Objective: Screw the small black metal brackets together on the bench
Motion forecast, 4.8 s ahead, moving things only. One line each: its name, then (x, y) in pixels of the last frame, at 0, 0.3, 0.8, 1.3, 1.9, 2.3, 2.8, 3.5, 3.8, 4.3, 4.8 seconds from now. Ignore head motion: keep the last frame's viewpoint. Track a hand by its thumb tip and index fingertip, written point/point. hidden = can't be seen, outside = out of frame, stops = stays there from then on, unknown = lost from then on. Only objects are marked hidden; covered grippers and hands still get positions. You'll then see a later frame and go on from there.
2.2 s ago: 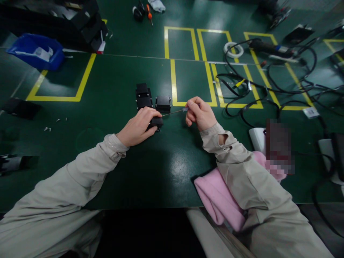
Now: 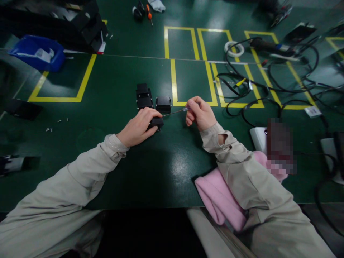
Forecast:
small screwdriver: (184, 110) (184, 109) (184, 110) (184, 110) (184, 110) (184, 110) (185, 110) (187, 111) (187, 110) (184, 111) (170, 105)
right hand: (187, 98)/(190, 104) (185, 99)/(189, 104) (188, 97)/(190, 105) (187, 98)/(190, 104) (187, 98)/(190, 104) (187, 99)/(190, 105) (186, 100)/(191, 103) (189, 100)/(192, 104) (190, 99)/(193, 104) (185, 100)/(187, 103) (161, 96)/(166, 96)

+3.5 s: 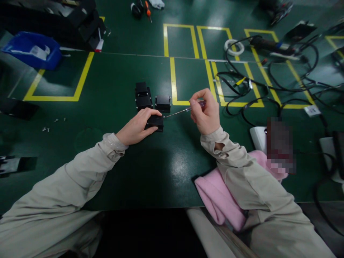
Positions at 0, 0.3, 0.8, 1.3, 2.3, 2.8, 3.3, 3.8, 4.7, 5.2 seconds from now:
small screwdriver: (187, 110) (187, 109) (184, 110) (170, 104) (174, 99) (174, 98) (173, 100) (171, 102) stops
left hand: (156, 127)/(160, 116) (156, 127)/(161, 116) (157, 127)/(162, 115) (158, 129)/(163, 115) (165, 115)/(162, 110) (166, 114)/(160, 111) (163, 125)/(161, 116) (160, 128)/(160, 115) stops
right hand: (189, 99)/(192, 103) (190, 98)/(193, 103) (185, 99)/(187, 102) (160, 94)/(165, 94) (168, 97)/(166, 92) (173, 97)/(167, 88) (172, 98)/(167, 91) (169, 99)/(165, 92) stops

